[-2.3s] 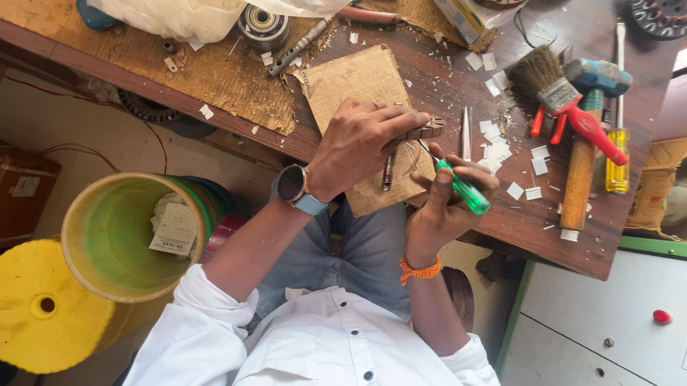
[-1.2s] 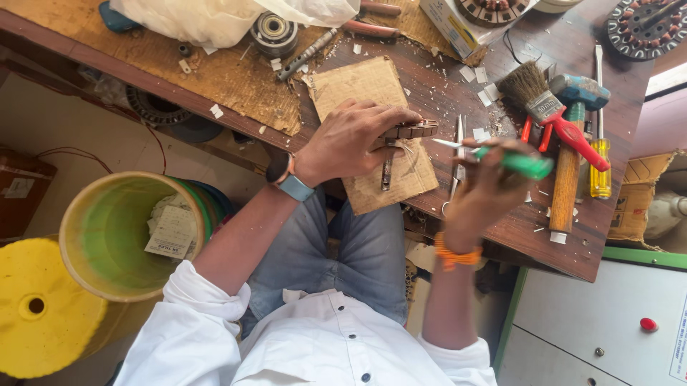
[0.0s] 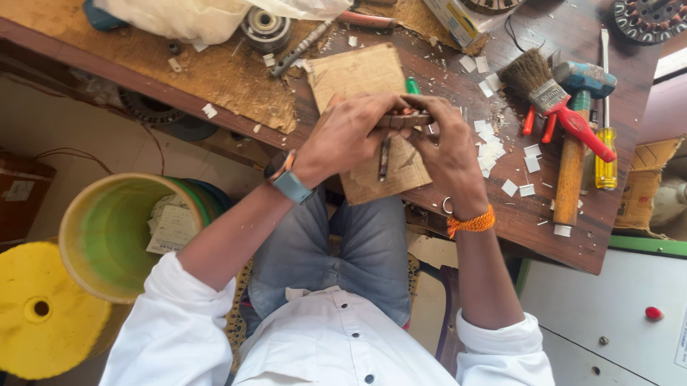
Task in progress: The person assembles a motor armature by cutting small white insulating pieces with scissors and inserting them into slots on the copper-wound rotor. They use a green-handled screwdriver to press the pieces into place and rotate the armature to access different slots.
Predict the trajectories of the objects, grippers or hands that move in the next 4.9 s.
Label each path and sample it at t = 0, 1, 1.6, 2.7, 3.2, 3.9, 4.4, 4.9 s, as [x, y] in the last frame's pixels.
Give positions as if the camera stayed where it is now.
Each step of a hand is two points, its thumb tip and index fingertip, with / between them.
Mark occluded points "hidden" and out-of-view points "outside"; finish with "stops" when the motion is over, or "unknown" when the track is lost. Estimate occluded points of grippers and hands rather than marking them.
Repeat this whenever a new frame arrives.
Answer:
steel scissors: [461, 160] [461, 160] [461, 160] [456, 192] [420, 255] [408, 259] [413, 250] [396, 245]
small white insulating piece: hidden hidden [478, 212] [384, 231] [402, 207] [391, 200] [392, 189] [392, 200]
left hand: [391, 131]/[401, 109] [282, 207]/[282, 206] [309, 231]/[309, 228] [379, 231]/[382, 222] [401, 203]/[402, 198] [390, 195]/[392, 194] [386, 195]/[390, 179] [391, 193]/[393, 191]
right hand: [403, 135]/[406, 99] [474, 203]/[498, 179] [466, 233]/[481, 218] [452, 232]/[478, 206] [398, 304]/[391, 268] [390, 300]/[387, 291] [387, 300]/[383, 271] [376, 303]/[373, 274]

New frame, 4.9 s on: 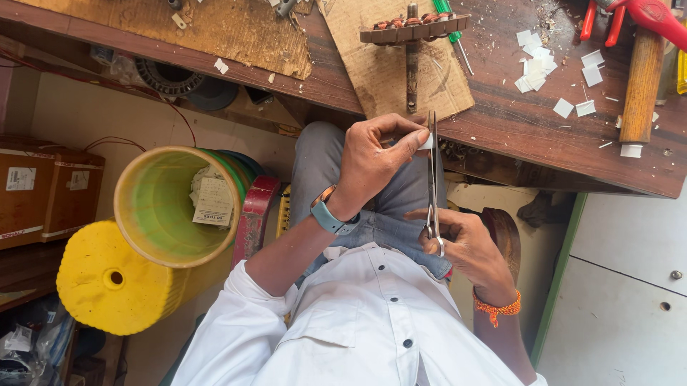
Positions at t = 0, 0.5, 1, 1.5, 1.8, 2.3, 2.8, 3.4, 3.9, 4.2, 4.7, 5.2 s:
steel scissors: [433, 188] [466, 184] [485, 171] [436, 187] [428, 185] [433, 184] [520, 159] [500, 81] stops
small white insulating piece: [425, 140] [423, 130] [410, 142] [422, 146] [422, 144] [425, 144] [423, 140] [405, 166] [404, 160] [408, 161] [396, 143] [407, 128]
left hand: [423, 133]/[426, 130] [418, 125]/[426, 117] [398, 135]/[407, 131] [416, 142]/[419, 139] [418, 140]/[422, 138] [422, 139]/[425, 139] [414, 140]/[423, 131] [397, 166]/[399, 161] [396, 160]/[397, 157] [403, 159]/[406, 156] [394, 142]/[390, 145] [411, 134]/[409, 123]
right hand: [417, 249]/[410, 223] [436, 231]/[429, 217] [456, 221]/[447, 200] [427, 253]/[408, 221] [418, 250]/[406, 221] [416, 245]/[411, 221] [491, 203]/[492, 180] [509, 116]/[502, 97] [410, 165]/[408, 154] [418, 168]/[419, 162] [400, 147]/[403, 135] [418, 125]/[413, 121]

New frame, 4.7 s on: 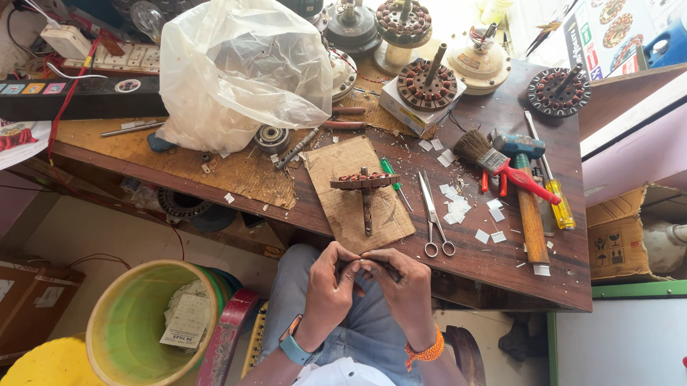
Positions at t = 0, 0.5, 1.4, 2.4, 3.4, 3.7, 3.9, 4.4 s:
small white insulating piece: [361, 261] [368, 248] [363, 256] [357, 265] [365, 290] [368, 312] [387, 292] [452, 260]
left hand: [359, 260]/[356, 262] [371, 252]/[369, 244] [357, 257]/[358, 257] [358, 264]/[349, 267] [357, 303]/[362, 281] [361, 315]/[357, 307] [376, 304]/[375, 289] [375, 185]/[383, 162]
right hand: [364, 264]/[366, 254] [377, 247]/[373, 243] [363, 262]/[369, 257] [363, 264]/[360, 260] [370, 290]/[371, 286] [375, 312]/[377, 310] [393, 292]/[390, 290] [454, 260]/[456, 256]

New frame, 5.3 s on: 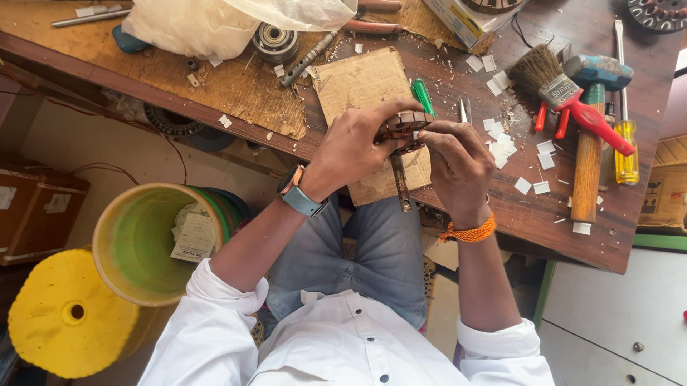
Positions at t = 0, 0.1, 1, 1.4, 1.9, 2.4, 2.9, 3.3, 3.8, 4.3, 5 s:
copper-wound armature with shaft: [399, 131] [399, 129] [390, 137] [400, 135] [405, 131] [413, 125] [412, 146] [398, 158] [398, 167] [395, 177] [400, 183]
small white insulating piece: [416, 135] [417, 135] [405, 143] [412, 143] [419, 135] hidden hidden hidden hidden hidden hidden
left hand: [403, 141]/[414, 109] [401, 137]/[414, 110] [400, 149]/[417, 117] [404, 150]/[414, 135] [413, 142]/[417, 137] [423, 137]/[419, 130] [408, 156]/[415, 141] [404, 169]/[399, 135] [408, 178]/[390, 150] [404, 184]/[385, 162] [410, 204]/[394, 180]
right hand: [430, 137]/[423, 132] [431, 133]/[424, 130] [412, 146]/[415, 137] [426, 146]/[420, 139] [437, 146]/[425, 136] [438, 133]/[429, 127] [424, 145]/[443, 123] [417, 166]/[421, 130] [412, 176]/[416, 139] [404, 186]/[408, 157] [413, 196]/[422, 169]

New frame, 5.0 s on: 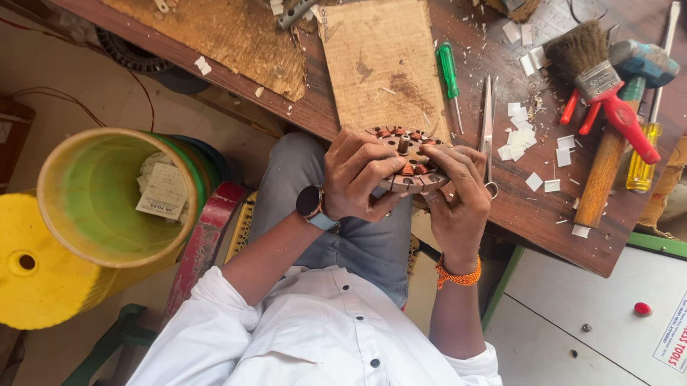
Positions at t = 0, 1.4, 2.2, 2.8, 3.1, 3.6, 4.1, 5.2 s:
copper-wound armature with shaft: [405, 164] [413, 82] [406, 79] stops
steel scissors: [486, 140] [486, 140] [486, 140] [486, 140] [486, 140] [472, 207] [420, 249] [419, 233]
small white insulating piece: hidden hidden [493, 195] [442, 241] [437, 237] [414, 189] [416, 182] [408, 168]
left hand: [411, 187]/[398, 161] [407, 112]/[428, 59] [340, 186]/[340, 179] [435, 252]/[447, 237] [429, 239]/[431, 231] [409, 186]/[416, 180] [414, 176]/[416, 175] [407, 161]/[409, 162]
right hand: [415, 178]/[429, 151] [523, 159]/[524, 154] [471, 225]/[495, 196] [449, 241]/[461, 239] [474, 208]/[484, 205] [450, 225]/[476, 192] [393, 279]/[385, 248] [394, 266]/[390, 257]

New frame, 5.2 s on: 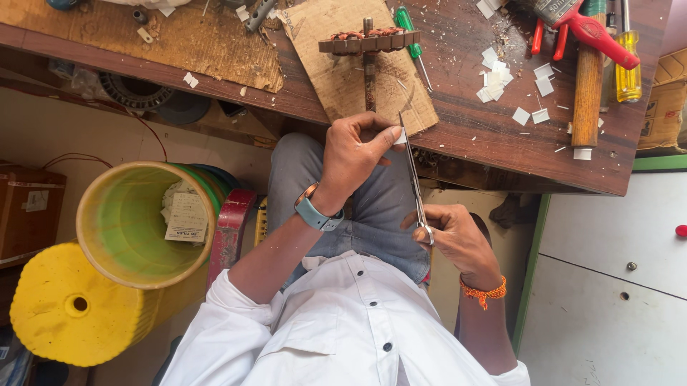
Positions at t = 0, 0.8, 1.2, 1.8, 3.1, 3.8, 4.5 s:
steel scissors: [415, 184] [403, 177] [402, 179] [403, 182] [457, 99] stops
small white insulating piece: [399, 136] [388, 128] [389, 135] [390, 137] [373, 155] [386, 172] [367, 163]
left hand: [397, 130]/[399, 131] [383, 126]/[386, 124] [384, 131]/[388, 130] [386, 130]/[388, 133] [371, 161]/[365, 158] [382, 175]/[381, 173] [363, 164]/[355, 164]
right hand: [410, 235]/[405, 230] [392, 233]/[383, 210] [394, 241]/[387, 214] [399, 238]/[395, 221] [378, 164]/[376, 144] [390, 174]/[396, 167] [371, 161]/[370, 156]

